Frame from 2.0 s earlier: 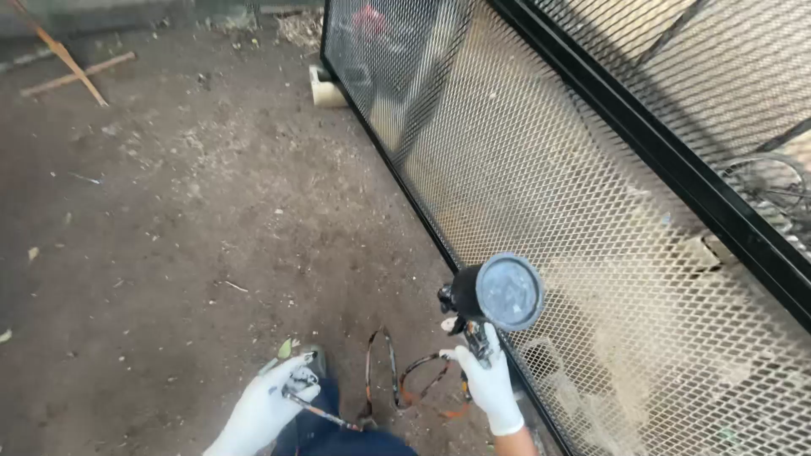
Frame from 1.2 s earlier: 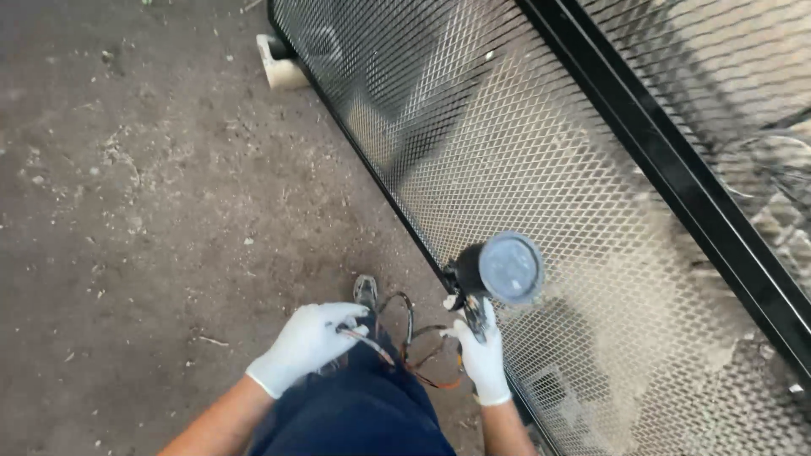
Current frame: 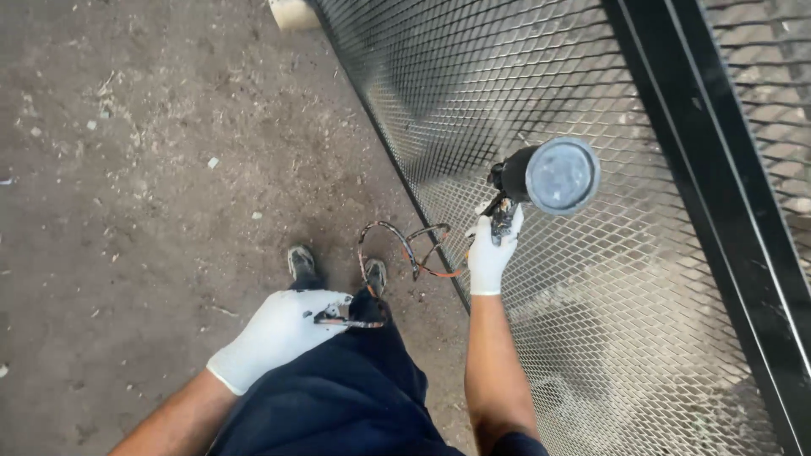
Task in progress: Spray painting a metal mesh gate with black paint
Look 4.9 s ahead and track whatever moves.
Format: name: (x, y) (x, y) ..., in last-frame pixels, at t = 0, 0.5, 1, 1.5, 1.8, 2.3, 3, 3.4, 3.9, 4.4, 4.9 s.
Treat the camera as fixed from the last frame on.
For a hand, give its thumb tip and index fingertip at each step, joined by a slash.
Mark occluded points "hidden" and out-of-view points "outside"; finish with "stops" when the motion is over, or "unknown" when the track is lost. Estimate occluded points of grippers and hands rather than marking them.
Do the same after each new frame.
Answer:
black paint spray gun: (517, 181) (471, 194) (630, 181) (457, 210) (429, 190) (444, 148) (413, 143) (444, 71) (410, 133) (408, 137) (416, 102)
paint-stained orange coiled air hose: (405, 253) (393, 264) (410, 234) (386, 245) (383, 246) (373, 244) (369, 245) (362, 223) (364, 232) (367, 239) (363, 224)
round gray paint cup lid: (561, 176) (494, 175) (719, 218) (465, 184) (410, 173) (384, 162) (395, 118) (383, 50) (383, 111) (388, 113) (357, 116)
left hand: (351, 324)/(348, 299) (351, 317)/(347, 288) (345, 313)/(344, 284) (341, 309)/(341, 284) (344, 305)/(348, 286) (328, 308)/(331, 288) (330, 310)/(335, 291) (325, 305)/(329, 286) (324, 309)/(325, 290) (328, 313)/(332, 294) (327, 302)/(332, 286)
right hand: (483, 218)/(507, 201) (451, 231)/(471, 212) (530, 195)/(584, 172) (443, 219)/(450, 208) (421, 230)/(442, 203) (455, 185)/(492, 155) (403, 198)/(430, 169) (448, 140)/(488, 97) (409, 182)/(431, 152) (402, 190)/(422, 160) (435, 144)/(464, 109)

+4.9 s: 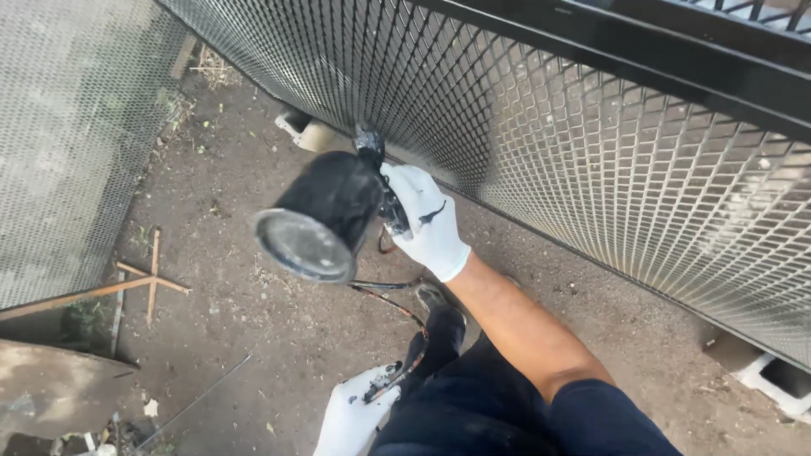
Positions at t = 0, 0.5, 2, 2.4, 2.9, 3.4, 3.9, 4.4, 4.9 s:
black paint spray gun: (345, 196) (419, 214) (391, 197) (407, 175) (402, 165) (401, 180) (376, 165) (406, 188) (414, 200)
paint-stained orange coiled air hose: (395, 301) (383, 309) (375, 256) (381, 234) (399, 236) (391, 243) (391, 231) (398, 247) (398, 248)
round gray paint cup lid: (304, 246) (397, 206) (375, 188) (408, 154) (421, 155) (401, 160) (380, 153) (416, 175) (408, 181)
left hand: (397, 391)/(399, 371) (350, 379)/(358, 359) (342, 286)/(343, 281) (375, 281)/(374, 277) (400, 261)/(402, 258) (398, 252)/(399, 246) (406, 262)/(411, 256) (420, 277)/(420, 275) (416, 267)/(414, 265)
right hand: (393, 208)/(385, 170) (430, 253)/(433, 222) (402, 227)/(401, 202) (389, 190)/(395, 196) (397, 192)/(398, 182) (407, 205)/(407, 191) (383, 188)/(379, 178) (410, 210)/(408, 200) (413, 215)/(417, 202)

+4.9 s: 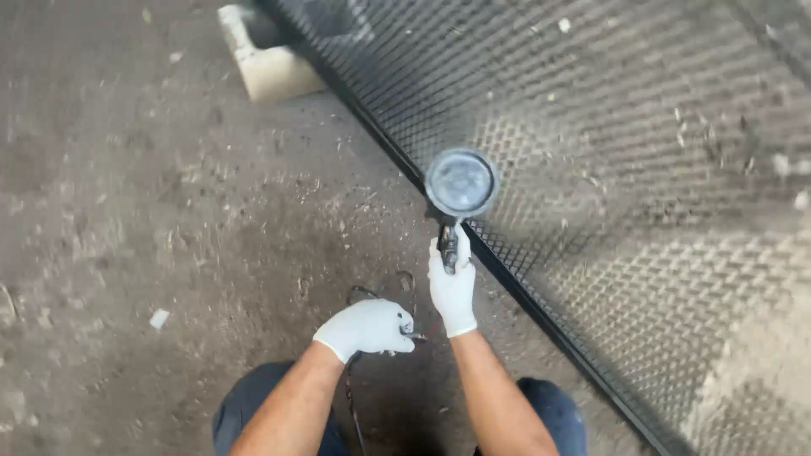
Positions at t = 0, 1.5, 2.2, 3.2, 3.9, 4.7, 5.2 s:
black paint spray gun: (452, 222) (436, 203) (436, 221) (484, 181) (449, 232) (494, 174) (470, 218)
paint-stained orange coiled air hose: (387, 298) (366, 387) (362, 392) (468, 372) (424, 382) (490, 373) (454, 376)
round gray paint cup lid: (461, 182) (390, 179) (413, 187) (451, 147) (431, 198) (459, 135) (443, 185)
left hand: (418, 350)/(402, 345) (403, 374)/(396, 374) (395, 379)/(392, 381) (303, 309)/(311, 303) (302, 310)/(306, 306) (272, 289)/(277, 289) (279, 289)/(283, 288)
right hand: (436, 248)/(454, 226) (438, 257)/(467, 223) (429, 288)/(453, 251) (477, 271)/(523, 217) (446, 299)/(467, 262) (483, 268)/(537, 206) (465, 291)/(502, 247)

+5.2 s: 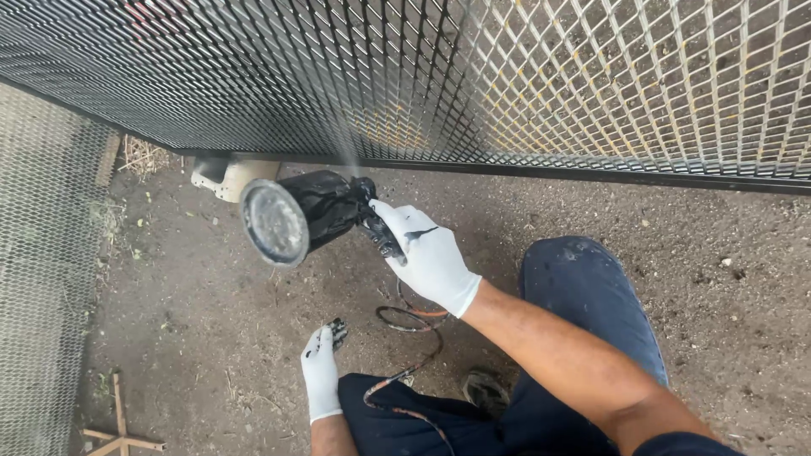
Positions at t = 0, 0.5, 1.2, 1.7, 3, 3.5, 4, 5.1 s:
black paint spray gun: (329, 212) (371, 214) (361, 208) (273, 204) (383, 207) (388, 216) (280, 125) (402, 159)
paint-stained orange coiled air hose: (421, 332) (434, 337) (435, 343) (421, 340) (441, 336) (445, 347) (368, 330) (414, 320)
round gray paint cup lid: (274, 223) (328, 214) (312, 205) (188, 223) (338, 206) (349, 212) (221, 80) (402, 109)
left hand: (326, 330)/(334, 324) (328, 331)/(337, 326) (328, 328)/(339, 323) (327, 329)/(338, 324) (330, 328)/(340, 323) (330, 328)/(341, 323) (309, 275)/(312, 270) (339, 221)/(352, 217)
right hand: (394, 254)/(376, 204) (419, 262)/(408, 219) (418, 264)/(409, 213) (375, 256)/(348, 189) (432, 259)/(422, 211) (436, 267)/(428, 224) (321, 186)/(305, 150) (415, 221)/(407, 191)

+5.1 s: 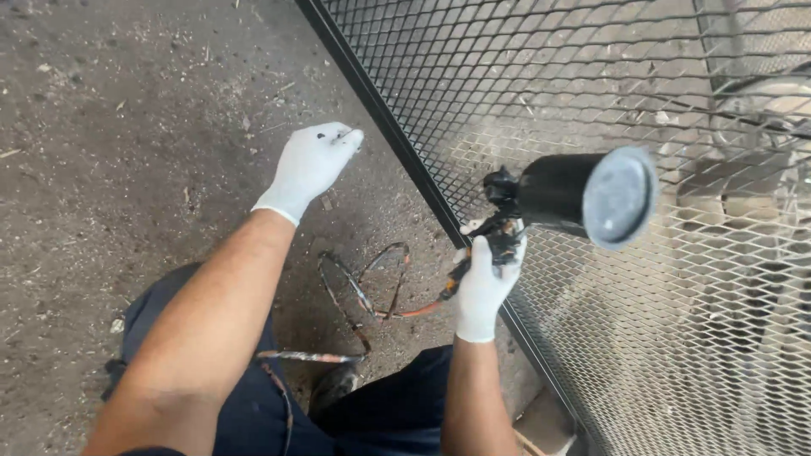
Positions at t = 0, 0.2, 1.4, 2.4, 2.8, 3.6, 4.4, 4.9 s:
black paint spray gun: (542, 199) (494, 206) (548, 227) (701, 326) (532, 253) (470, 262) outside hidden
paint-stained orange coiled air hose: (370, 304) (351, 309) (379, 322) (419, 332) (377, 337) (387, 361) outside hidden
round gray paint cup lid: (620, 196) (550, 197) (615, 233) (595, 252) (588, 258) (509, 255) outside hidden
left hand: (360, 133)/(357, 136) (364, 138)/(360, 141) (378, 148)/(372, 150) (381, 154)/(372, 158) (383, 157)/(375, 160) (386, 178)/(374, 192) outside unknown
right hand: (476, 234)/(503, 212) (444, 245)/(462, 227) (487, 260)/(507, 243) (590, 306)/(624, 300) (478, 282)/(496, 266) (440, 304)/(452, 277) outside unknown

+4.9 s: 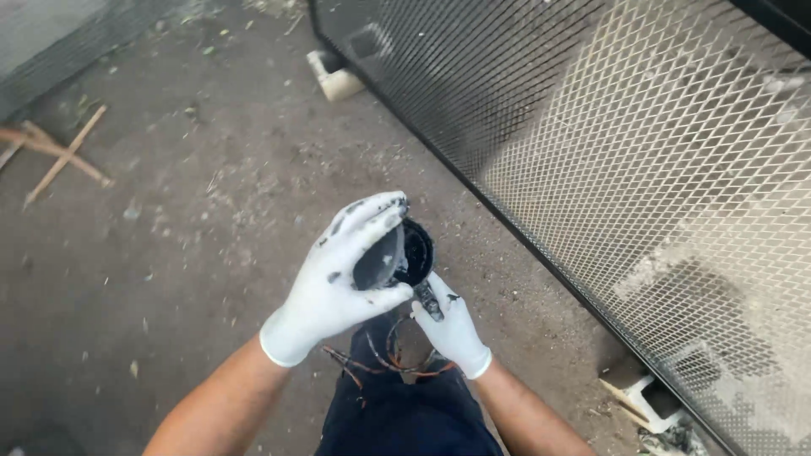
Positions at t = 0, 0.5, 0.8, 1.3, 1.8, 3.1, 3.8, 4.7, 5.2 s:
black paint spray gun: (414, 263) (435, 431) outside outside outside outside outside (707, 443) (639, 325)
paint-stained orange coiled air hose: (380, 358) outside outside outside outside outside outside outside (563, 426)
round gray paint cup lid: (379, 258) outside outside outside outside outside outside (780, 438) (690, 310)
left hand: (413, 293)/(398, 214) outside outside outside outside outside outside outside (621, 351)/(592, 332)
right hand: (416, 302)/(421, 267) outside/(440, 421) outside outside outside outside outside outside (617, 374)/(648, 346)

